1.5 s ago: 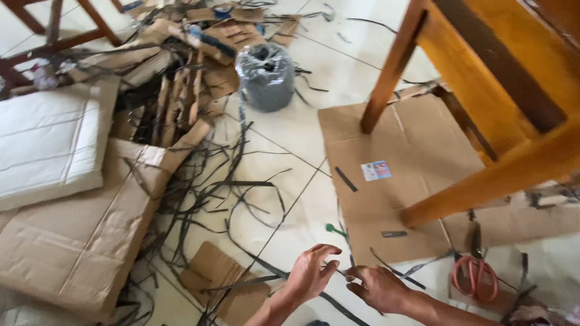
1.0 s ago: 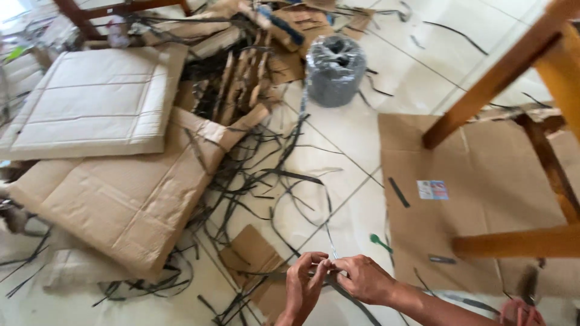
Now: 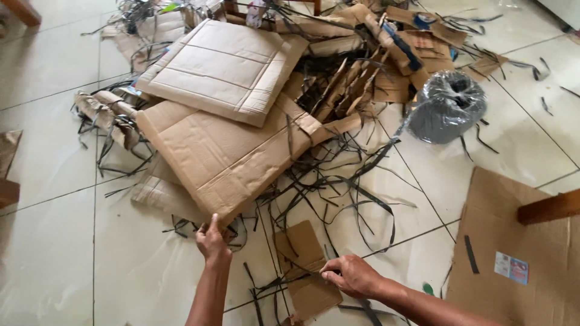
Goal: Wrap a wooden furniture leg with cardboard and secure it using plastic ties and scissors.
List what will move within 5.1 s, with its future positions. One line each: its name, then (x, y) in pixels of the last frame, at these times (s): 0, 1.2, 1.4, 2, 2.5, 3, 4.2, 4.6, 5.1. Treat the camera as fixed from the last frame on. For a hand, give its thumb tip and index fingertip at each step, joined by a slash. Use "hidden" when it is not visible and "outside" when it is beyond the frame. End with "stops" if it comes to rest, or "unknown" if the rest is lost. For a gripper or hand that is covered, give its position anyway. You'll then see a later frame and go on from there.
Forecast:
large brown cardboard sheet: (227, 154) (299, 141) (316, 138) (323, 142) (313, 156) (326, 176) (211, 153) (216, 154) (216, 154)
black plastic tie: (306, 270) (362, 157) (377, 156) (387, 172) (381, 182) (409, 222) (301, 231) (351, 222) (342, 231)
left hand: (213, 216)/(210, 222) (274, 239)/(268, 232) (261, 235)/(252, 228) (253, 225)/(247, 217) (274, 216)/(266, 211) (292, 217)/(287, 221) (241, 209)/(246, 217) (290, 210)/(265, 192) (316, 163)/(315, 146)
right hand: (326, 275)/(325, 276) (368, 179)/(385, 174) (383, 175)/(403, 172) (394, 178)/(407, 181) (385, 191)/(385, 209) (393, 244)/(402, 244) (301, 234)/(302, 229) (354, 233)/(358, 230) (352, 249)/(353, 242)

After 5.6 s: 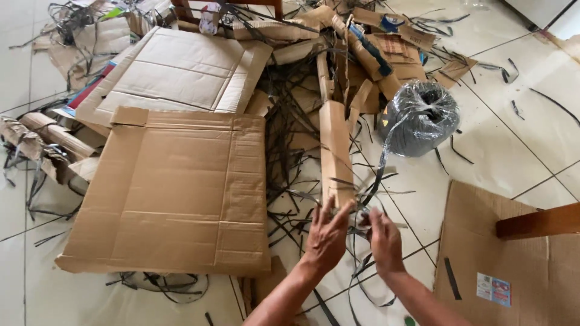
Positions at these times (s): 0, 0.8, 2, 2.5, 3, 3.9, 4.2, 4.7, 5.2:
large brown cardboard sheet: (177, 190) (177, 190) (183, 192) (172, 182) (142, 181) (134, 177) (145, 189) stops
folded cardboard strip: (336, 156) (340, 196) (324, 283) (316, 278) (300, 273) (303, 272) (304, 272) (315, 275) (326, 274)
creased cardboard strip with torn edges: hidden hidden hidden hidden (245, 187) (245, 187) (245, 187) (245, 187) (287, 220)
black plastic tie: (364, 220) (367, 247) hidden hidden hidden hidden hidden hidden hidden
left hand: (339, 222)/(349, 204) (326, 237)/(321, 221) (249, 256)/(249, 256) (232, 239)/(232, 238) (188, 237)/(204, 232) (180, 241)/(192, 253) (216, 237)/(212, 234) (250, 212)/(239, 196) (335, 294)/(331, 268)
right hand: (376, 212)/(359, 223) (367, 252)/(361, 248) (329, 314)/(331, 312) (322, 302)/(327, 279) (317, 297)/(316, 275) (317, 301)/(304, 278) (319, 306)/(303, 280) (324, 301)/(313, 281) (332, 263)/(339, 270)

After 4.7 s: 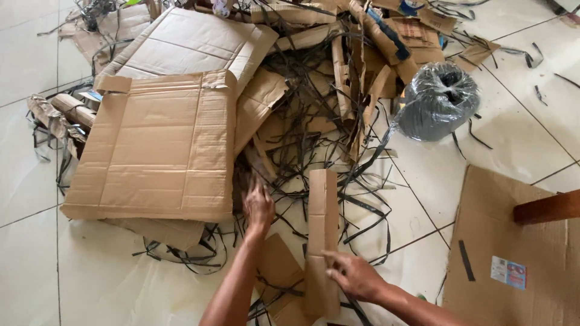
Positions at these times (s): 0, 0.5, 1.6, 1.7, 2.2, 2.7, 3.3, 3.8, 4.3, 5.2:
folded cardboard strip: (323, 241) (332, 235) (332, 235) (332, 235) (332, 235) (332, 235) (328, 249) (363, 261) (475, 289) outside
creased cardboard strip with torn edges: (262, 161) (299, 188) (384, 257) (388, 262) (399, 263) (388, 246) (421, 232) (429, 246) stops
left hand: (265, 186)/(255, 170) (340, 261)/(338, 238) (379, 245)/(381, 245) (384, 250)/(389, 251) (386, 253)/(390, 243) (369, 234)/(366, 226) (332, 256)/(302, 225) (340, 251)/(347, 254) (419, 291)/(426, 258) outside
right hand: (330, 272)/(321, 253) (340, 235)/(347, 244) (396, 295)/(381, 294) (407, 303)/(389, 299) (414, 264)/(415, 275) (398, 246)/(401, 248) (429, 250)/(437, 239) (385, 259)/(367, 256) (435, 312)/(435, 304) outside

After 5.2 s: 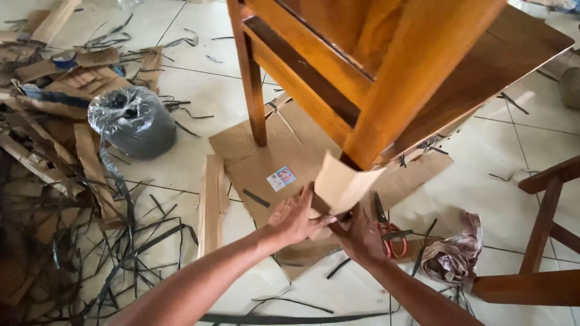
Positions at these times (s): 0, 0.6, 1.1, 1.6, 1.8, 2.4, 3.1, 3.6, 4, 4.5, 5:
folded cardboard strip: (340, 192) (324, 187) (324, 186) (324, 186) (324, 187) (322, 188) (324, 188) (317, 197) stops
black plastic tie: hidden hidden (348, 262) (336, 274) (340, 271) (341, 208) (345, 305) (318, 246) (313, 238) (313, 238) (318, 240)
left hand: (333, 217)/(319, 188) (342, 197)/(321, 165) (335, 197)/(318, 159) (335, 199)/(324, 168) (335, 198)/(325, 167) (338, 199)/(320, 168) (339, 201)/(323, 172) (307, 218)/(280, 192) (309, 237)/(315, 233) (311, 245)/(310, 236) (312, 250)/(315, 248)
right hand: (329, 218)/(346, 202) (312, 216)/(327, 200) (349, 268)/(348, 277) (309, 311)/(302, 324) (334, 251)/(327, 251) (334, 216)/(337, 212) (331, 289)/(327, 287) (327, 248)/(319, 240) (322, 254)/(317, 250) (319, 250)/(319, 252) (325, 251)/(324, 248)

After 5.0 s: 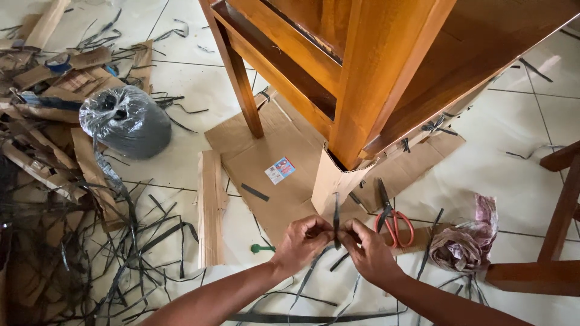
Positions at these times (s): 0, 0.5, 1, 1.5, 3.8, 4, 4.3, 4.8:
folded cardboard strip: (335, 186) (340, 177) (337, 172) (336, 169) (332, 180) (332, 179) (332, 177) (334, 172)
black plastic tie: (336, 228) (367, 202) (366, 183) (364, 254) (317, 149) (318, 154) (321, 171) (330, 177)
left hand: (330, 238)/(333, 236) (361, 188)/(330, 147) (349, 184)/(328, 158) (350, 179)/(335, 145) (318, 153)/(318, 141) (312, 156)/(315, 154) (319, 176)/(324, 175) (327, 188)/(328, 184)
right hand: (343, 239)/(342, 236) (367, 184)/(366, 180) (347, 187)/(357, 172) (331, 183)/(354, 161) (337, 171)/(328, 162) (343, 177)/(330, 171) (342, 179)/(327, 177) (342, 187)/(349, 166)

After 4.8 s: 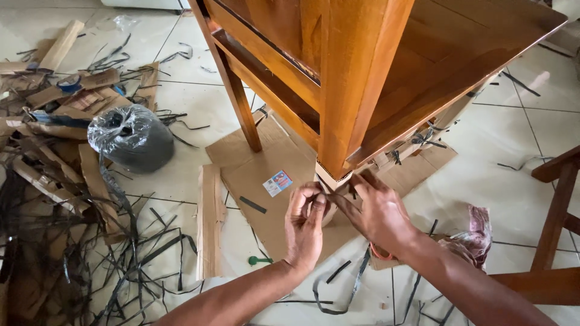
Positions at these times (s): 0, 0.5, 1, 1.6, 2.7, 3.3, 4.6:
black plastic tie: (326, 190) (333, 197) (333, 201) (330, 193) (339, 207) (337, 222) (329, 236)
left hand: (323, 201)/(324, 198) (326, 204)/(331, 203) (331, 209)/(334, 205) (330, 205)/(332, 209) (331, 208)/(337, 216) (332, 201)/(335, 211) (330, 200)/(339, 216)
right hand: (337, 200)/(344, 179) (345, 221)/(344, 218) (341, 246)/(331, 233) (335, 203)/(338, 200) (356, 233)/(358, 237) (369, 324)/outside unknown

